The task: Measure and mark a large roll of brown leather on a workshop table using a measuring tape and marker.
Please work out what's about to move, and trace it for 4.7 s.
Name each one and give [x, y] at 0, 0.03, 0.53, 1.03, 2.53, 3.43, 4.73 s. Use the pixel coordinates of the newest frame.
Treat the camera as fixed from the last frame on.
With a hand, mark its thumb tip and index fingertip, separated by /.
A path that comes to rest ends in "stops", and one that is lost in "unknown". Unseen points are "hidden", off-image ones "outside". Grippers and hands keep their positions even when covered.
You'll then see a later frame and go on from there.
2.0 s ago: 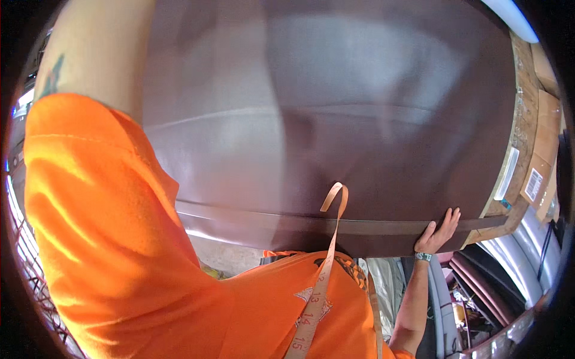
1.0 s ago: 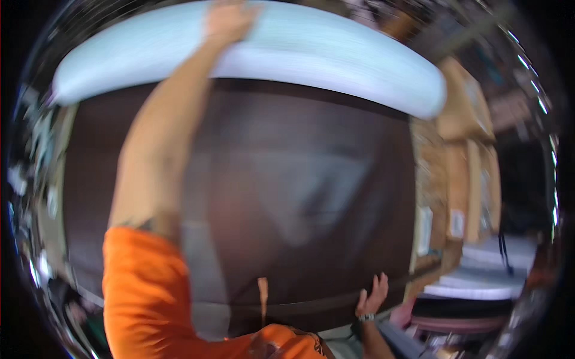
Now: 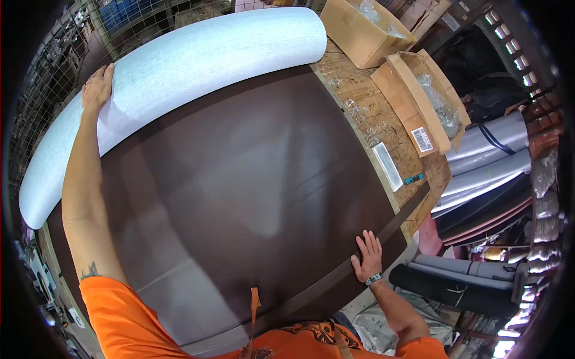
roll of brown leather with white backing: [216, 171] [216, 171] [221, 173] [220, 166] [193, 188] [180, 197] [149, 222]
left hand: [112, 67]/[103, 67] [112, 67]/[103, 67] [101, 73]/[93, 73] [119, 115]/[101, 104] [344, 163]/[321, 140] [338, 162]/[318, 144] [164, 350]/[149, 349]
right hand: [354, 257]/[359, 237] [354, 257]/[359, 237] [354, 257]/[359, 238] [351, 256]/[357, 237] [290, 34]/[290, 16] [305, 112]/[298, 92] [321, 233]/[335, 212]

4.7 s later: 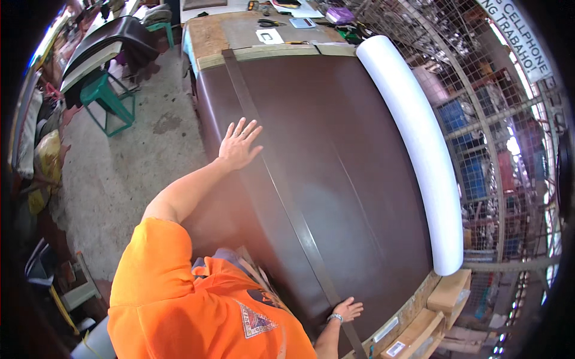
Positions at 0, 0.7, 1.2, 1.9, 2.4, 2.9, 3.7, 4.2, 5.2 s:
roll of brown leather with white backing: [346, 166] [346, 166] [346, 166] [337, 153] [338, 157] [340, 159] [310, 187] [315, 190] [307, 179]
left hand: [262, 149]/[261, 127] [264, 151]/[262, 128] [231, 169]/[247, 152] [178, 106]/[185, 103] [198, 107]/[205, 102] [190, 133]/[185, 135] [146, 103]/[152, 106] [142, 96]/[149, 100] [158, 156]/[160, 163]
right hand: [352, 298]/[361, 304] [273, 303]/[274, 305] [187, 257]/[182, 263] [237, 160]/[258, 163] [242, 166]/[261, 168] [241, 163]/[261, 166] [178, 213]/[177, 205] [185, 203]/[185, 195] [188, 221]/[187, 210]

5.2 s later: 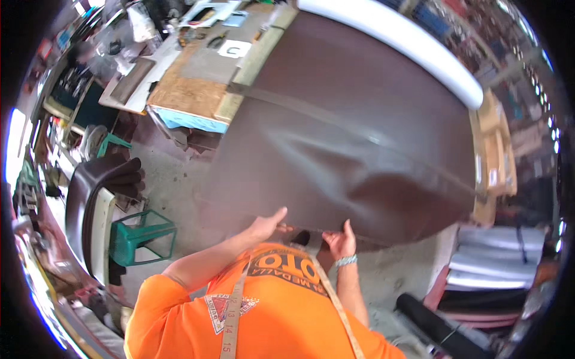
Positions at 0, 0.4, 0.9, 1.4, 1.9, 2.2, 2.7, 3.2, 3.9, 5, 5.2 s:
roll of brown leather with white backing: [355, 121] [387, 146] [406, 147] [429, 157] [434, 163] [413, 144] [380, 132] [390, 139] [367, 135] [340, 158] [329, 178]
left hand: [282, 211]/[282, 215] [271, 205]/[274, 206] [264, 202]/[269, 205] [253, 198]/[255, 198] [240, 194]/[244, 197] [254, 200]/[258, 202] [260, 206]/[260, 204] [258, 193]/[261, 189] [264, 196]/[262, 213] [248, 235]/[249, 234] [241, 250]/[241, 244]
right hand: [349, 220]/[336, 217] [402, 235]/[394, 226] [430, 242]/[423, 233] [442, 247]/[434, 238] [443, 248]/[435, 255] [435, 247]/[429, 238] [406, 239]/[398, 231] [398, 236]/[388, 234] [401, 229]/[390, 235] [399, 261]/[392, 268] [397, 274]/[390, 282]

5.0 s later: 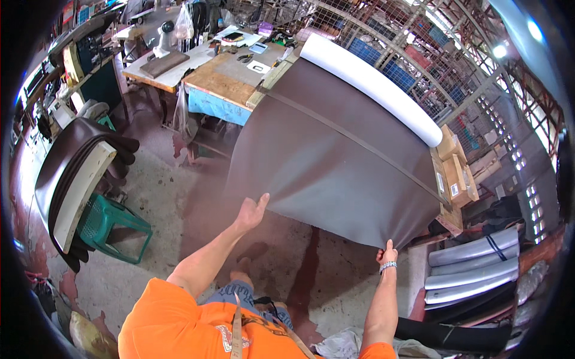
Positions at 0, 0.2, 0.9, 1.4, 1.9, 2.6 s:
roll of brown leather with white backing: [341, 139] [336, 149] [336, 148] [337, 159] stops
left hand: [266, 194]/[258, 205] [260, 205]/[253, 210] [245, 233]/[244, 234] [235, 174]/[229, 177] [358, 147]/[355, 136] [407, 187]/[403, 171]
right hand: [391, 238]/[386, 248] [393, 247]/[388, 257] [377, 269]/[367, 277] [333, 315]/[328, 319] [336, 309]/[331, 312] [431, 205]/[436, 203]

